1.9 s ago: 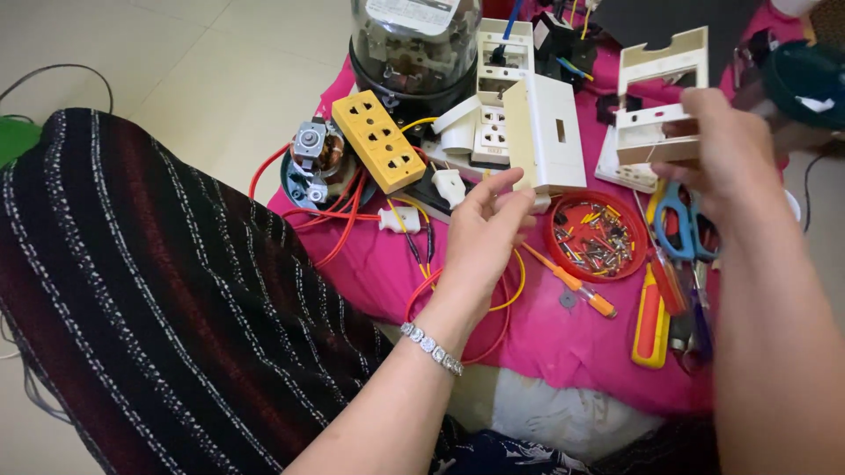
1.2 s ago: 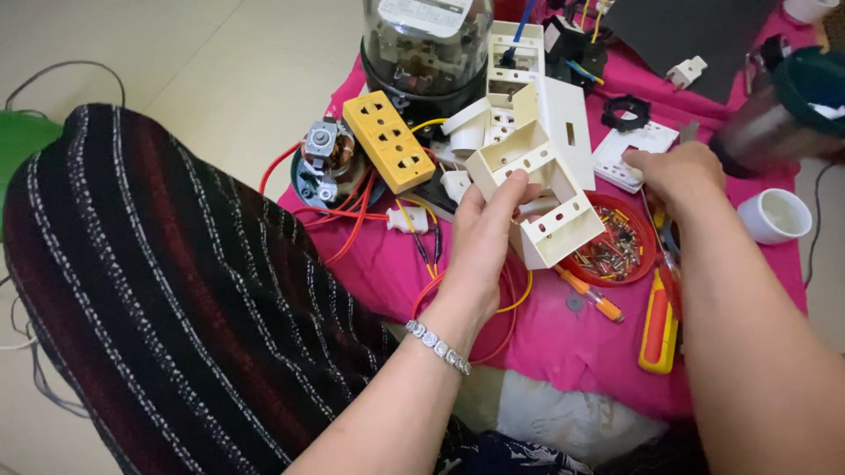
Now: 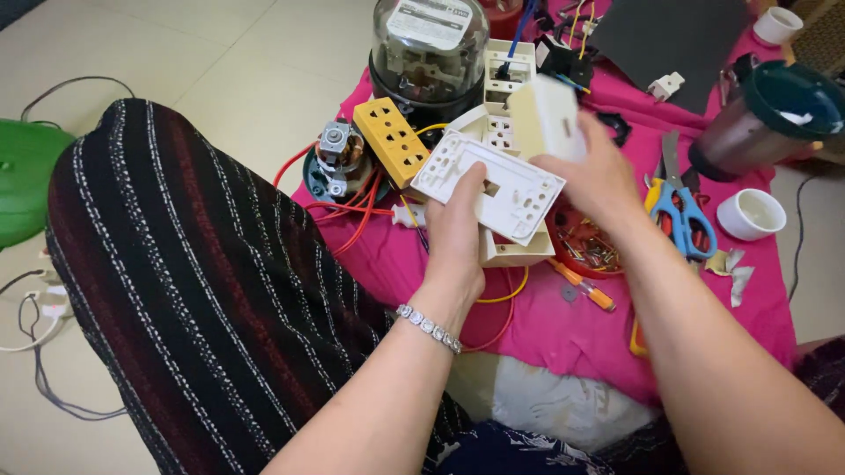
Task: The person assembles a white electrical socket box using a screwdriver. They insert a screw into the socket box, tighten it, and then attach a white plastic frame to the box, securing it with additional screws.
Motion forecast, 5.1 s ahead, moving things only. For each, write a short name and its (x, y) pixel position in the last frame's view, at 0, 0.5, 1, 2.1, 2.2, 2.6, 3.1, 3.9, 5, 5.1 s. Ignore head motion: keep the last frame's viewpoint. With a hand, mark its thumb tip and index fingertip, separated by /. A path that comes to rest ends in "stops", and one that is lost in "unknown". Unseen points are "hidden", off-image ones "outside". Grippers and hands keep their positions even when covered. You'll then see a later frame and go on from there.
cream open socket box: (515, 240) (518, 248) (514, 277) (517, 242) (514, 239) (512, 203) (503, 206) (497, 192) (534, 237) (530, 238)
white slotted faceplate: (488, 186) (511, 189) (536, 218) (628, 221) (627, 220) (588, 250) (694, 229) (672, 240) (601, 238) (593, 243)
white covered switch box: (547, 121) (619, 128) (654, 156) stops
thin white plastic frame: (488, 189) (521, 202) (610, 257) (626, 274) (620, 274) (629, 275) (699, 225) (664, 262) (730, 272) (739, 273)
left hand: (491, 156)/(469, 170) (490, 169)/(502, 172) (546, 187)/(547, 207) (480, 160)/(533, 170) (474, 160)/(527, 166) (460, 170)/(524, 163) (487, 188)/(494, 162) (466, 178)/(500, 151) (544, 207)/(511, 192) (546, 213)/(515, 195)
right hand: (531, 161)/(576, 114) (614, 132)/(651, 130) (567, 233)/(579, 223) (612, 228)/(596, 200) (618, 221)/(597, 199) (581, 248)/(563, 236) (686, 224)/(685, 211) (658, 236)/(660, 231) (628, 210)/(618, 196) (613, 214)/(608, 198)

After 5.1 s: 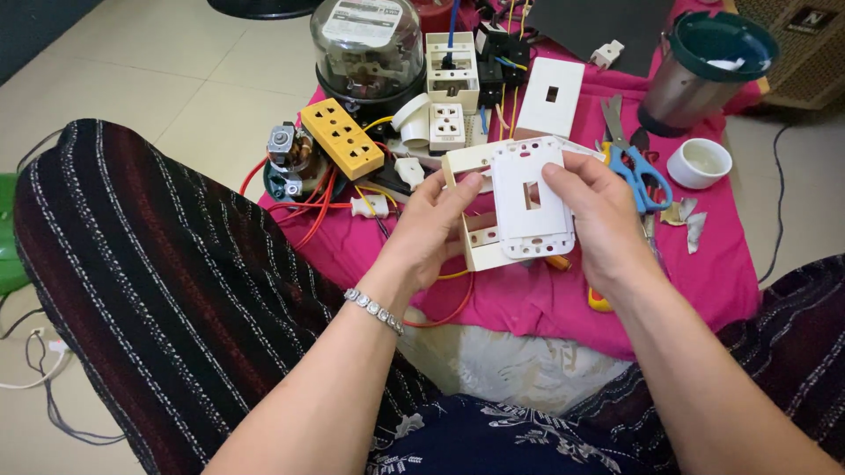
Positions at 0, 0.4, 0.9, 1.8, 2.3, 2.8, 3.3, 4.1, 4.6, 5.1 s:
cream open socket box: (477, 205) (472, 206) (480, 214) (488, 215) (483, 212) (481, 209) (463, 202) stops
white slotted faceplate: (532, 198) (519, 191) (507, 197) (504, 197) (490, 199) (486, 196) (466, 191) stops
left hand: (479, 174)/(462, 169) (476, 164)/(466, 162) (481, 166)/(476, 158) (504, 189)/(475, 157) (507, 177)/(446, 140) (485, 180)/(437, 136) (462, 166)/(448, 137) (456, 163)/(421, 135) (459, 168)/(413, 136) (460, 169)/(414, 133)
right hand: (545, 166)/(544, 155) (532, 160)/(538, 140) (527, 167)/(526, 150) (503, 174)/(526, 145) (508, 178)/(521, 125) (500, 191)/(525, 127) (496, 220)/(488, 163) stops

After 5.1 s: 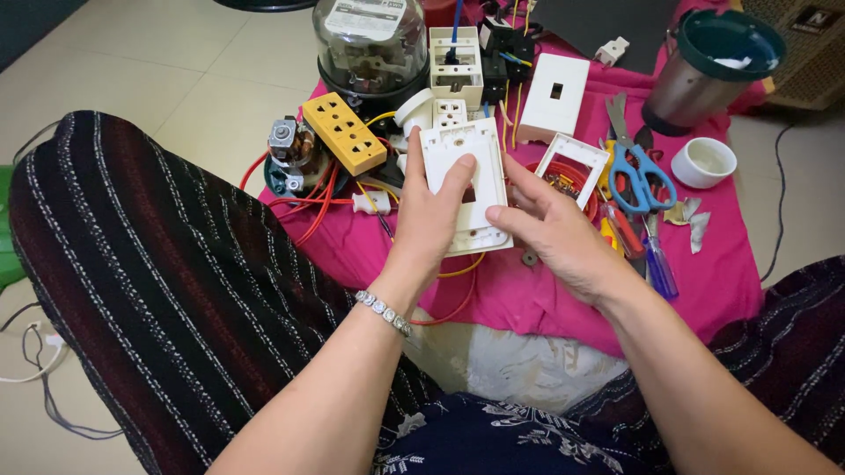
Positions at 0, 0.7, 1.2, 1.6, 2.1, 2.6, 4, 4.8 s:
cream open socket box: (463, 195) (458, 196) (458, 184) (443, 178) (409, 165) (443, 176) (449, 189) (451, 191)
white slotted faceplate: (466, 185) (460, 185) (459, 175) (445, 170) (409, 160) (437, 171) (449, 183) (451, 183)
thin white plastic frame: (570, 172) (570, 172) (568, 177) (564, 179) (533, 153) hidden hidden hidden
left hand: (464, 166)/(417, 128) (457, 164)/(413, 134) (472, 150)/(407, 118) (453, 141)/(387, 119) (410, 131)/(340, 124) (443, 141)/(376, 122) (448, 159)/(395, 138) (450, 160)/(399, 138)
right hand: (498, 217)/(495, 156) (509, 197)/(511, 163) (551, 220)/(558, 206) (543, 219)/(556, 201) (512, 213)/(513, 184) (576, 206)/(560, 201) (611, 221)/(578, 221) (613, 228)/(568, 238)

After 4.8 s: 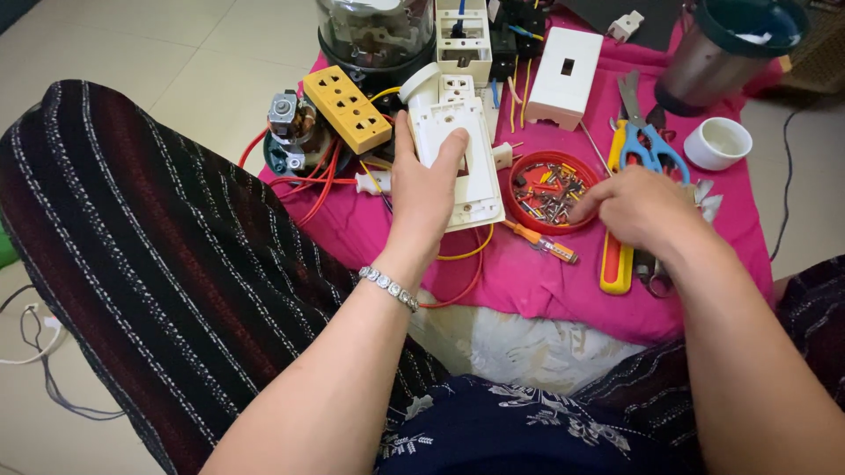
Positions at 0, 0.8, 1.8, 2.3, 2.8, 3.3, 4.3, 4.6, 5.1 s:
cream open socket box: (457, 172) (455, 172) (458, 171) (457, 170) (457, 170) (457, 172) (486, 134) (490, 129) (488, 126)
white slotted faceplate: (457, 164) (455, 165) (456, 164) (456, 163) (456, 163) (457, 165) (501, 152) stops
left hand: (458, 138)/(403, 115) (456, 137)/(401, 116) (468, 133)/(401, 113) (466, 133)/(401, 113) (467, 131)/(400, 112) (469, 136)/(401, 110) (510, 167)/(460, 71) stops
right hand: (624, 212)/(576, 222) (633, 208)/(589, 209) (578, 176)/(562, 173) (566, 198)/(565, 189) (579, 174)/(564, 171) (574, 171)/(572, 175) (533, 136)/(529, 137) (528, 161)/(522, 142) (537, 152)/(531, 145)

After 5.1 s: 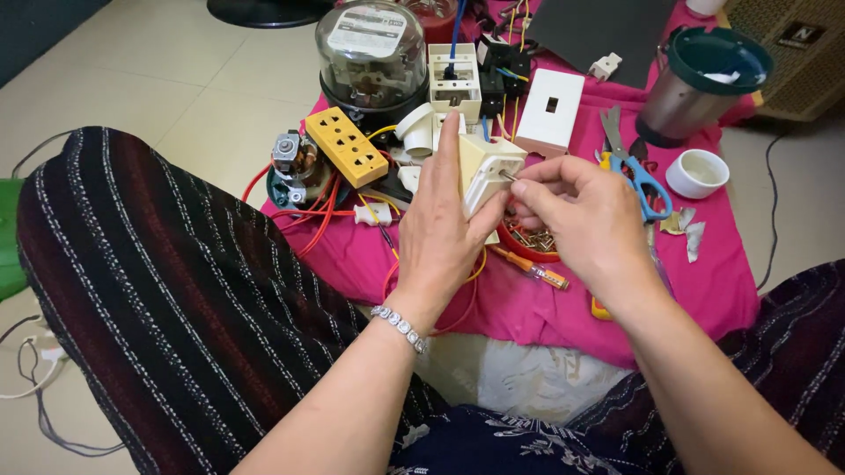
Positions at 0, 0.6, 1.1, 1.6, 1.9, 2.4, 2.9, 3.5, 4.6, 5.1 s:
right hand: (524, 189)/(519, 183) (528, 173)/(511, 205) (524, 172)/(514, 215) (528, 176)/(515, 214) (528, 174)/(515, 209) (524, 178)/(514, 210) (518, 186)/(512, 205) (519, 182)/(515, 199) stops

